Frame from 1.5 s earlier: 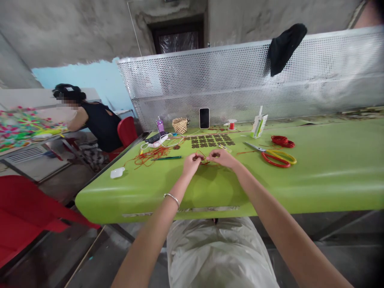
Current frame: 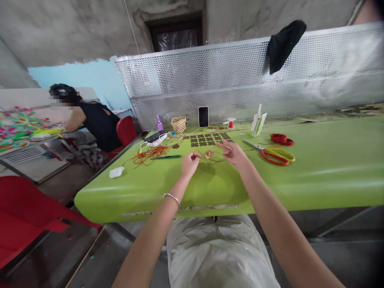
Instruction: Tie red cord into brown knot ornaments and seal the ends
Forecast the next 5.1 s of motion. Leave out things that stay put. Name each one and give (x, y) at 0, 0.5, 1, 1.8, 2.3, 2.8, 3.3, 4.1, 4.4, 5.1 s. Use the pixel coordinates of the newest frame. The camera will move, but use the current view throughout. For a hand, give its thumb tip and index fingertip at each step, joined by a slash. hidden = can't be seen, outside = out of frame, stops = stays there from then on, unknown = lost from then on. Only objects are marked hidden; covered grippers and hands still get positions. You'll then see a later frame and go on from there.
brown coin ornament with red cord: (209, 154) (204, 154) (205, 159) (207, 163) stops
left hand: (198, 159)/(201, 158) (190, 155)/(193, 155) (193, 163)/(199, 163) (196, 165)/(200, 167) (202, 165)/(202, 166) (198, 166)/(201, 168) (198, 162)/(201, 165) (195, 160)/(203, 159) stops
right hand: (222, 143)/(221, 142) (223, 148)/(222, 145) (225, 146)/(228, 150) (227, 149)/(229, 150) (211, 161)/(211, 162) (213, 159)/(212, 161) (214, 157)/(211, 159) (214, 158)/(211, 158) (213, 157)/(209, 154) (219, 154)/(212, 155)

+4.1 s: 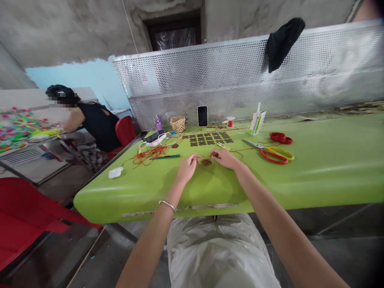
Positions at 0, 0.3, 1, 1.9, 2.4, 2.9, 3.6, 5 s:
left hand: (195, 159)/(202, 158) (195, 157)/(200, 156) (195, 158)/(200, 157) (202, 165)/(202, 166) (201, 164)/(202, 165) (205, 163)/(204, 163) (205, 161)/(206, 162) (206, 161)/(205, 160)
right hand: (213, 157)/(210, 157) (213, 157)/(208, 154) (218, 154)/(211, 154) (213, 158)/(212, 159) (214, 157)/(213, 158) (209, 157)/(206, 158) (207, 161)/(202, 156) (205, 165)/(204, 158)

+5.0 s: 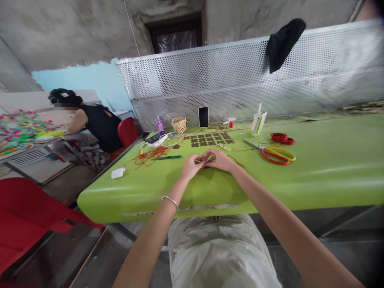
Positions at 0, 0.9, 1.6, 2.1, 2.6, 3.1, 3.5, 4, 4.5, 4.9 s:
left hand: (207, 161)/(206, 160) (207, 163)/(204, 163) (202, 160)/(201, 161) (202, 162)/(203, 163) (201, 164)/(204, 166) (199, 164)/(202, 166) (199, 164)/(203, 167) (213, 172)/(222, 163) (205, 166)/(209, 162) (207, 167)/(210, 164)
right hand: (206, 166)/(205, 158) (208, 164)/(205, 162) (209, 154)/(211, 153) (217, 144)/(221, 144) (233, 140)/(231, 141) (237, 141)/(235, 141) (242, 139)/(239, 140) (238, 139)/(235, 140) (245, 141)/(248, 135) (212, 160)/(209, 161)

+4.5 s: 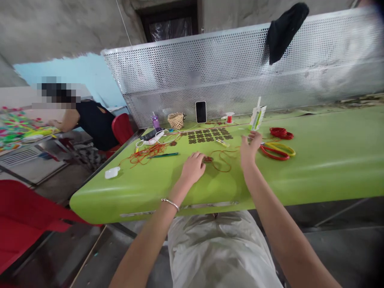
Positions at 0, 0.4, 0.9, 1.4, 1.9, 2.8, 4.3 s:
brown coin ornament with red cord: (208, 159) (208, 159) (212, 159) (212, 157) (211, 150) stops
left hand: (203, 164)/(207, 159) (205, 165)/(208, 162) (210, 161)/(210, 160) (209, 158)/(210, 158) (207, 156)/(213, 152) stops
right hand: (244, 137)/(247, 130) (210, 157)/(207, 158) (216, 156)/(216, 158) (217, 157)/(216, 159) (217, 157)/(216, 158) (220, 155)/(211, 152) unknown

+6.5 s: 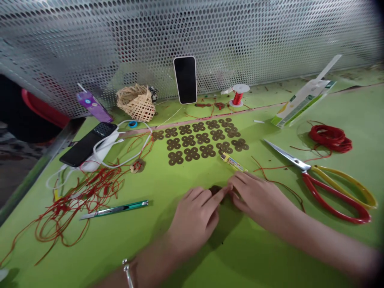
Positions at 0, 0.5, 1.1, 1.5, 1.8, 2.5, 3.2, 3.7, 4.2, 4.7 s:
brown coin ornament with red cord: (217, 192) (222, 194) (219, 197) (219, 199) (218, 203) (219, 191) (231, 216) (243, 229) (221, 200) (230, 218)
left hand: (215, 205)/(226, 191) (224, 197)/(225, 195) (226, 194)/(227, 202) (224, 199)/(225, 205) (226, 202)/(225, 208) (225, 198)/(229, 201) (235, 223)/(248, 225) (240, 235)/(252, 237) (222, 205)/(230, 207) (231, 222)/(226, 230)
right hand: (235, 191)/(236, 193) (233, 188)/(229, 192) (239, 186)/(234, 188) (230, 195)/(230, 202) (232, 199)/(231, 204) (229, 200)/(227, 202) (235, 214)/(236, 222) (225, 222)/(231, 227) (231, 203)/(230, 202) (236, 222)/(235, 230)

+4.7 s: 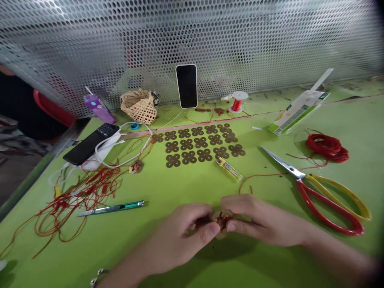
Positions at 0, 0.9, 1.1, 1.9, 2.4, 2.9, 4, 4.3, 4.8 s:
brown coin ornament with red cord: (221, 222) (205, 195) (200, 192) (200, 185) (196, 182) (203, 177) (199, 179) (203, 179) (206, 180)
yellow lighter: (229, 169) (229, 169) (232, 172) (223, 195) (220, 195) (218, 186) (224, 188) (226, 193) (224, 195)
left hand: (221, 226)/(217, 234) (203, 198)/(195, 218) (198, 195)/(193, 214) (198, 191)/(196, 208) (189, 191)/(185, 208) (196, 185)/(191, 200) (192, 186)/(189, 200) (196, 186)/(192, 201) (199, 189)/(194, 203)
right hand: (226, 227)/(225, 235) (227, 169)/(230, 163) (231, 171)/(233, 170) (221, 183)/(229, 206) (219, 187)/(222, 206) (218, 182)/(220, 197) (224, 178)/(226, 200) stops

